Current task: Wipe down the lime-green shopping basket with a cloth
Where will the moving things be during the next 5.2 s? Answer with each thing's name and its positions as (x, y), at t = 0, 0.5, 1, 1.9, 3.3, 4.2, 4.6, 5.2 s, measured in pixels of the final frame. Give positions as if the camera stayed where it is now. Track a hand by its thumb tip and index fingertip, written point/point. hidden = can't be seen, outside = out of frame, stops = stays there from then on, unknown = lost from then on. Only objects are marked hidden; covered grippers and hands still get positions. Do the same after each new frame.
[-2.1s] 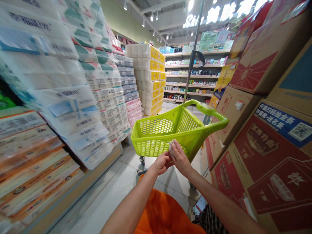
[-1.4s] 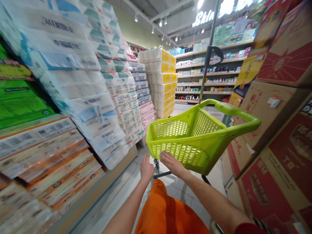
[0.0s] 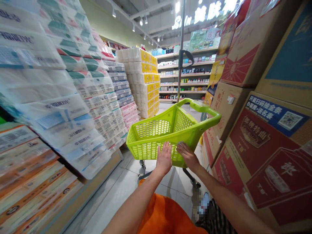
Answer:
lime-green shopping basket cart: (166, 135) (164, 134) (163, 133) (171, 129) (176, 132) stops
small whitish cloth: (180, 146) (199, 129) (213, 112) (175, 138) (174, 149) (191, 153) (192, 154) (173, 157)
left hand: (168, 156)/(171, 144) (171, 152)/(174, 140) (149, 147)/(151, 136) (168, 160)/(169, 145) (160, 159)/(161, 145) (168, 171)/(172, 157) (170, 172)/(174, 157) (158, 170)/(160, 156)
right hand: (183, 147)/(176, 142) (201, 137)/(195, 130) (211, 113)/(207, 111) (178, 140)/(172, 140) (179, 154)/(172, 148) (193, 163)/(186, 156) (196, 164)/(190, 155) (175, 166)/(168, 161)

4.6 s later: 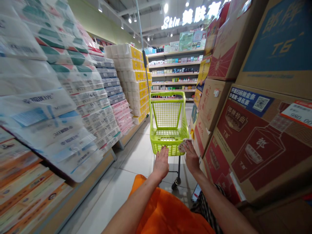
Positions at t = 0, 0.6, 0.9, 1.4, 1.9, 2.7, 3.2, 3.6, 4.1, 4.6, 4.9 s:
small whitish cloth: (184, 146) (167, 150) (160, 156) (156, 145) (172, 150) (182, 158) (167, 140) (164, 141) (165, 140) (162, 140) (179, 138)
left hand: (165, 164)/(168, 150) (153, 164)/(155, 151) (156, 166)/(158, 153) (151, 163)/(154, 153) (156, 166)/(159, 157) (166, 162)/(170, 152) (154, 152)/(157, 140) (156, 154)/(160, 142) (155, 151)/(159, 139) (154, 150)/(157, 137) (155, 150)/(156, 137)
right hand: (189, 154)/(183, 147) (170, 158)/(163, 154) (161, 159)/(155, 156) (159, 156)/(151, 153) (173, 158)/(167, 156) (187, 160)/(180, 154) (174, 147)/(167, 143) (167, 148)/(161, 144) (168, 146)/(163, 142) (165, 145)/(160, 141) (178, 143)/(173, 138)

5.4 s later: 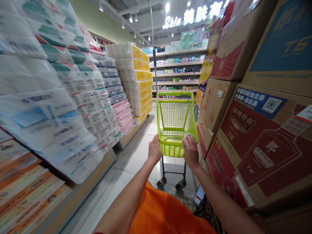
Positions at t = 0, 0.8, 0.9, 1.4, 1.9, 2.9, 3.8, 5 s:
lime-green shopping basket cart: (176, 126) (176, 126) (176, 126) (174, 126) (165, 124) (163, 129) (165, 129) (165, 127)
small whitish cloth: (187, 138) (187, 139) (194, 137) (187, 136) (179, 141) (179, 128) (163, 126) (200, 131)
left hand: (157, 148)/(158, 135) (158, 149)/(162, 138) (158, 148)/(163, 138) (165, 145)/(168, 143) (164, 142)/(168, 131) (148, 134)/(152, 124) (127, 130)/(129, 119) (164, 141)/(167, 131)
right hand: (183, 145)/(178, 140) (186, 144)/(180, 139) (192, 143)/(186, 137) (189, 141)/(183, 137) (185, 142)/(178, 138) (180, 131)/(175, 126) (161, 130)/(156, 124) (199, 139)/(194, 132)

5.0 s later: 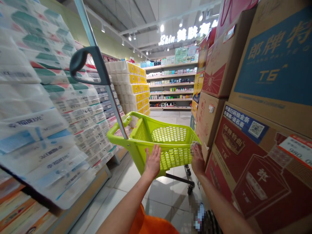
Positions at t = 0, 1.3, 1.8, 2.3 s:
lime-green shopping basket cart: (158, 144) (161, 146) (161, 145) (164, 149)
small whitish cloth: (195, 147) (161, 159) (143, 143) (131, 157)
left hand: (156, 160)/(160, 149) (144, 171)/(146, 156) (129, 174)/(130, 158) (121, 172)/(124, 156)
right hand: (194, 157)/(189, 149) (163, 162)/(155, 159) (149, 159)/(140, 156) (132, 162)/(124, 159)

